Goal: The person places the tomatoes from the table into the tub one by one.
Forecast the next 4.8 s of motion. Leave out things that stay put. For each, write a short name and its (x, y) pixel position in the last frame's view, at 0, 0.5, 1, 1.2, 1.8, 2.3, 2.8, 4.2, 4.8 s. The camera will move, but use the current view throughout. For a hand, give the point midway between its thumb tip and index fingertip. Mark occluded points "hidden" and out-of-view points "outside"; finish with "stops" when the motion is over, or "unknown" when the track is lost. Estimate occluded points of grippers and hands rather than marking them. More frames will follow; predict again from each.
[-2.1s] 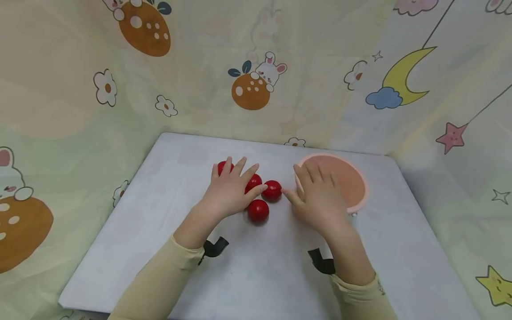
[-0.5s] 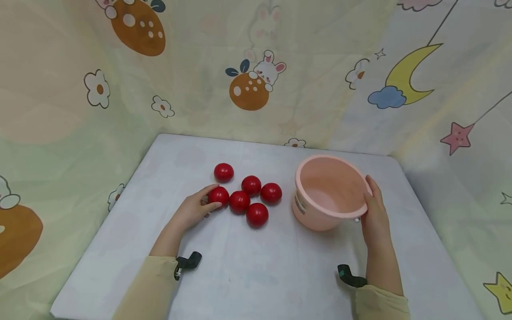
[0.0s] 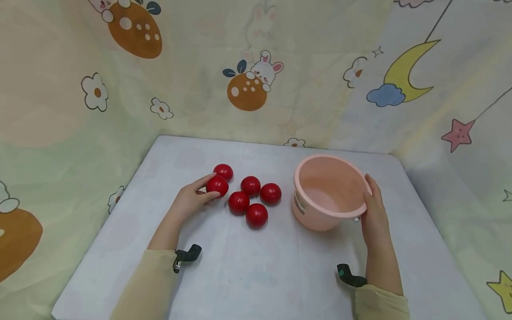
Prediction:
red tomato: (217, 186) (278, 151) (336, 162) (340, 173) (334, 193) (319, 196) stops
left hand: (219, 184) (279, 146) (344, 161) (348, 172) (344, 193) (348, 192) (348, 163) (224, 171) (224, 172)

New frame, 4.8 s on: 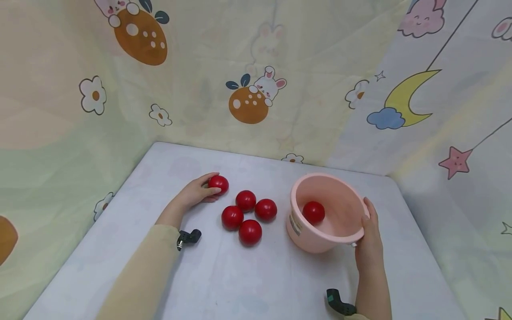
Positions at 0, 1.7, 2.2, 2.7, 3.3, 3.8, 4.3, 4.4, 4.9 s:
red tomato: (218, 185) (299, 145) (331, 182) (334, 200) (327, 230) stops
left hand: (221, 182) (305, 144) (342, 184) (344, 202) (340, 209) (343, 209) (347, 189) (341, 180) (267, 168)

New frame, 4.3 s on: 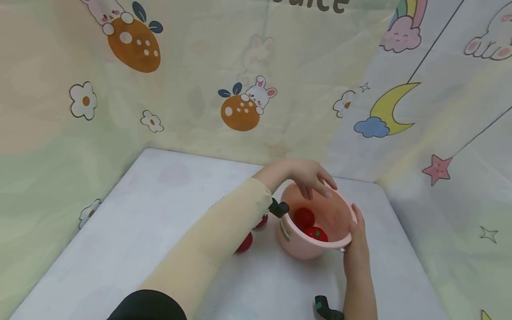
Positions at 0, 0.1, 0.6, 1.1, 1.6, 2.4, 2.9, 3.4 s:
left hand: (335, 194) (329, 186) (258, 173) (236, 194) (237, 203) stops

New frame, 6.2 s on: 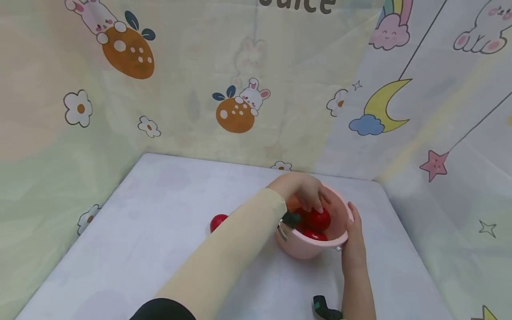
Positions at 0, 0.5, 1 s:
left hand: (328, 211) (334, 205) (310, 176)

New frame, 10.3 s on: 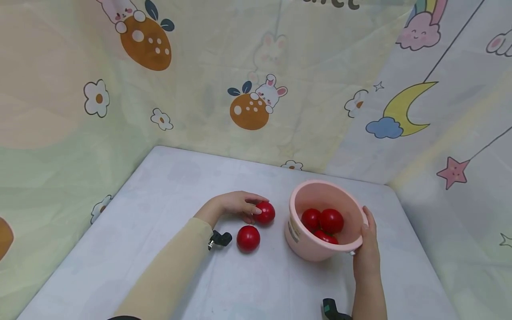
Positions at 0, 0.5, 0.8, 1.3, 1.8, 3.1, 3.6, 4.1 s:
red tomato: (264, 212) (267, 191) (275, 181) (306, 177) (331, 200) (318, 232) stops
left hand: (267, 210) (269, 188) (278, 177) (312, 173) (339, 198) (338, 221) (340, 204) (292, 176)

